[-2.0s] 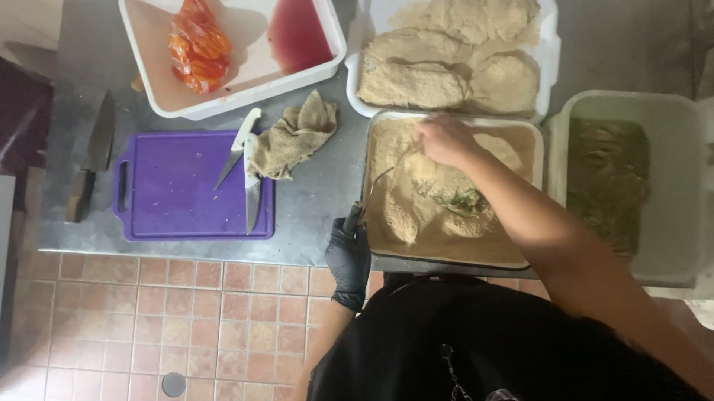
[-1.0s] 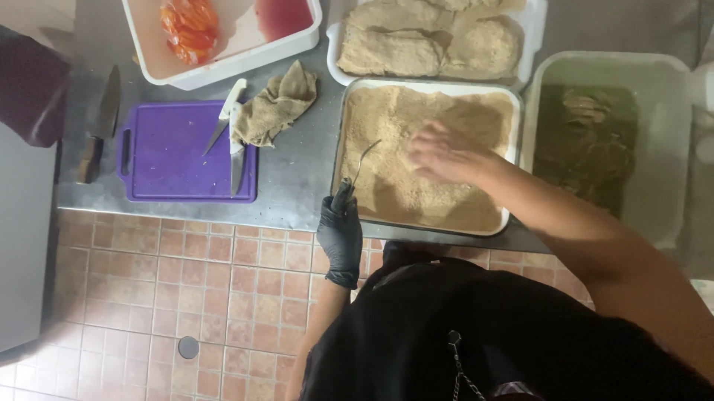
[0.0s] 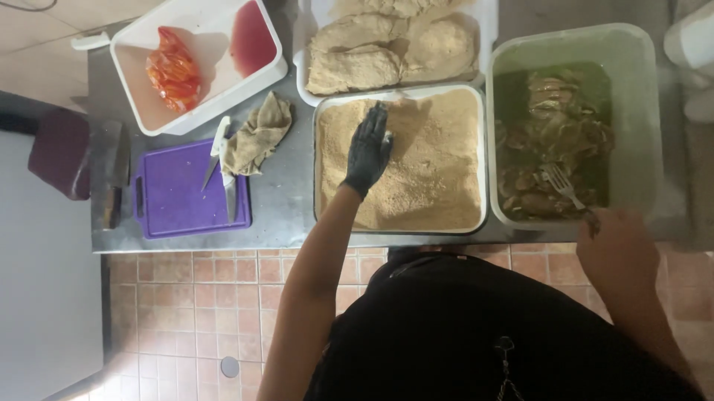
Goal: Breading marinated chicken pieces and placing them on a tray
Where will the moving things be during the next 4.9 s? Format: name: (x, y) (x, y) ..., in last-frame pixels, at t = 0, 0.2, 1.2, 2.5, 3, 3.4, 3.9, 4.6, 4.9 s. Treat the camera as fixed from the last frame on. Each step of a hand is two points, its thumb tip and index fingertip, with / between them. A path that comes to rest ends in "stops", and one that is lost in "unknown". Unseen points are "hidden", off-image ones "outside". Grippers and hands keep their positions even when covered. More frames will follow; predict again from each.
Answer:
metal fork: (572, 195) (563, 191) (575, 189) (572, 213) stops
chicken cutlet: (399, 150) (399, 150) (399, 150) (397, 145) (380, 117) (397, 151) stops
left hand: (390, 137)/(384, 110) (401, 136)/(399, 105) (456, 157)/(452, 117) (387, 142)/(380, 116) (367, 111)/(367, 91) (339, 184)/(351, 175) (416, 125)/(423, 102) (430, 143)/(450, 107) (414, 163)/(432, 121)
right hand: (585, 223)/(594, 231) (573, 215)/(582, 219) (581, 215)/(588, 229) (410, 181)/(428, 148) (373, 206)/(391, 157) (396, 177)/(395, 170) (425, 173)/(422, 155) (438, 194)/(436, 180) (439, 191)/(436, 178)

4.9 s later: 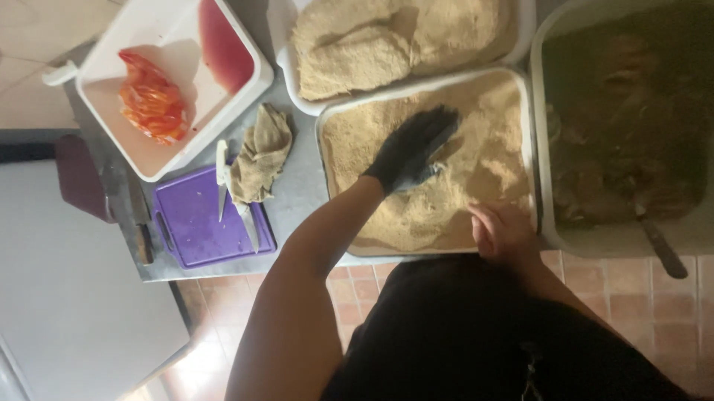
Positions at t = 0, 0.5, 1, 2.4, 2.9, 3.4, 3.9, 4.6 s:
left hand: (437, 168)/(455, 119) (444, 185)/(449, 138) (414, 176)/(399, 139) (318, 228)/(303, 199) (413, 141)/(420, 117) (456, 146)/(481, 106) (461, 153)/(477, 109) (442, 181)/(462, 139)
right hand: (473, 218)/(468, 203) (474, 215)/(471, 201) (439, 157)/(450, 145) (427, 170)/(435, 156) (433, 178)/(433, 160) (471, 225)/(467, 209) (471, 221)/(468, 202) (468, 218)/(468, 202)

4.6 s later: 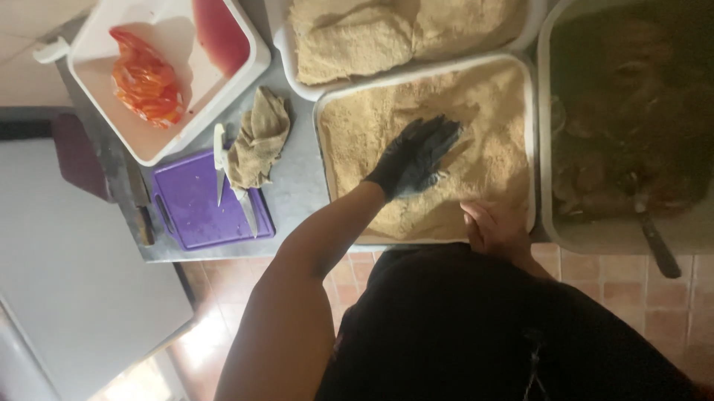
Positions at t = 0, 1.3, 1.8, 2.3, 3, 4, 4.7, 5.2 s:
chicken cutlet: (424, 167) (412, 152) (398, 168) (436, 151) (436, 151) (436, 151) (455, 144) (412, 152)
left hand: (440, 176)/(461, 134) (351, 188)/(327, 161) (338, 195)/(316, 169) (336, 195)/(312, 166) (481, 120)/(489, 86) (462, 173)/(487, 124) (457, 162)/(461, 124) (340, 189)/(331, 155)
right hand: (462, 217)/(464, 200) (393, 166)/(408, 133) (391, 192)/(394, 170) (328, 215)/(325, 201) (473, 197)/(467, 175) (491, 212)/(482, 199) (486, 168)/(496, 164) (403, 162)/(425, 127)

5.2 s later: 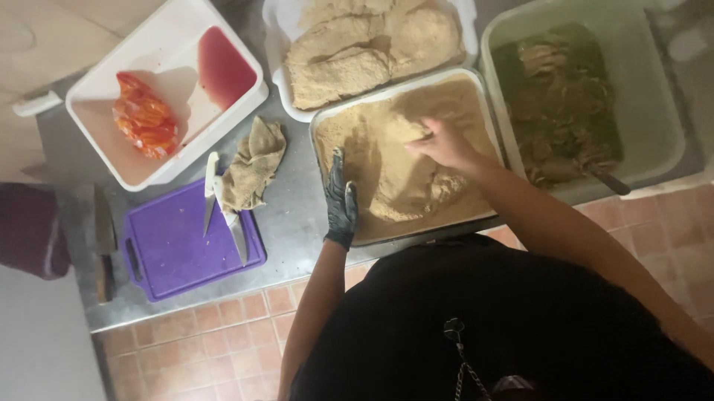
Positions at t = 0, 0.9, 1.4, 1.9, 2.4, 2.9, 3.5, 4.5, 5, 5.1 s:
left hand: (353, 180)/(343, 151) (354, 183)/(345, 157) (410, 140)/(414, 115) (456, 137)/(471, 102) (471, 156)/(481, 106) (437, 155)/(438, 110) (433, 169)/(438, 134) (440, 181)/(448, 135) (419, 185)/(434, 136) (430, 172)/(446, 121)
right hand: (403, 154)/(415, 130) (440, 148)/(446, 146) (438, 140)/(433, 119) (468, 219)/(457, 197) (472, 202)/(465, 192) (476, 187)/(470, 181) (474, 185)/(473, 183) (478, 179)/(475, 173) (478, 188)/(474, 178) (475, 188)/(471, 180)

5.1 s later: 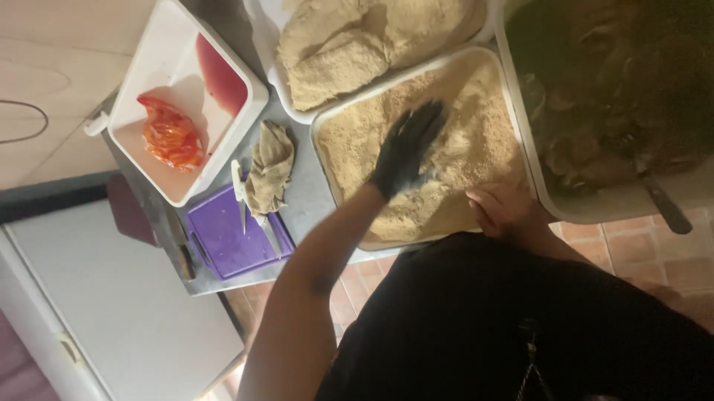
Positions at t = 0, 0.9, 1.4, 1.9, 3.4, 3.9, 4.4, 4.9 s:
chicken cutlet: (419, 154) (419, 154) (419, 154) (419, 154) (419, 154) (406, 141) (372, 172) (359, 19)
left hand: (435, 170)/(446, 116) (453, 155)/(467, 115) (439, 146)/(445, 107) (434, 168)/(457, 130) (445, 158)/(436, 115) (354, 197)/(337, 179) (346, 202)/(332, 182) (349, 209)/(329, 186)
right hand: (475, 204)/(473, 193) (474, 206)/(469, 192) (481, 204)/(479, 193) (481, 202)/(478, 186) (460, 156)/(471, 147) (392, 152)/(403, 130) (365, 192)/(388, 175) (344, 18)/(363, 10)

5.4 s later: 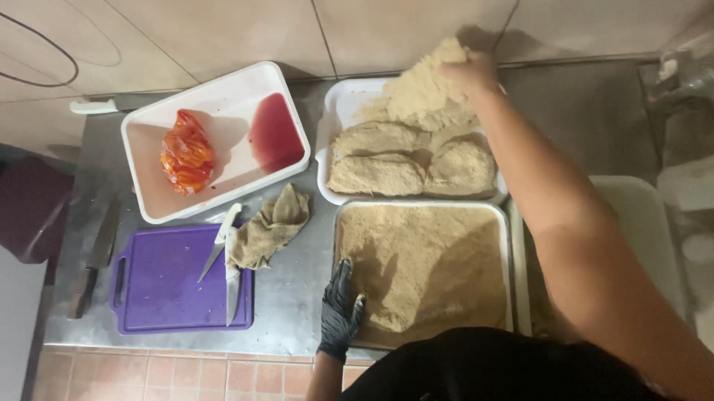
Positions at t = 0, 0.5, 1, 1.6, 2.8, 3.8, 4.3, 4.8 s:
metal fork: (601, 364) (601, 364) (601, 364) (601, 364) hidden (600, 297) (619, 285) (666, 307)
chicken cutlet: (427, 85) (435, 105) stops
marinated chicken piece: hidden hidden hidden hidden (590, 274) (590, 274) (590, 257) (623, 269)
left hand: (361, 296)/(347, 265) (348, 278)/(349, 257) (343, 244)/(382, 250) (345, 266)/(384, 253) (401, 281)/(410, 264) (419, 283)/(426, 266) (404, 290)/(410, 272) (477, 285)/(476, 263)
right hand: (440, 73)/(446, 64) (458, 112)/(470, 100) (387, 267)/(383, 236) (361, 314)/(369, 299) (643, 377)/(649, 374) (612, 322)/(613, 319) (630, 313)/(632, 315) (670, 342)/(673, 346)

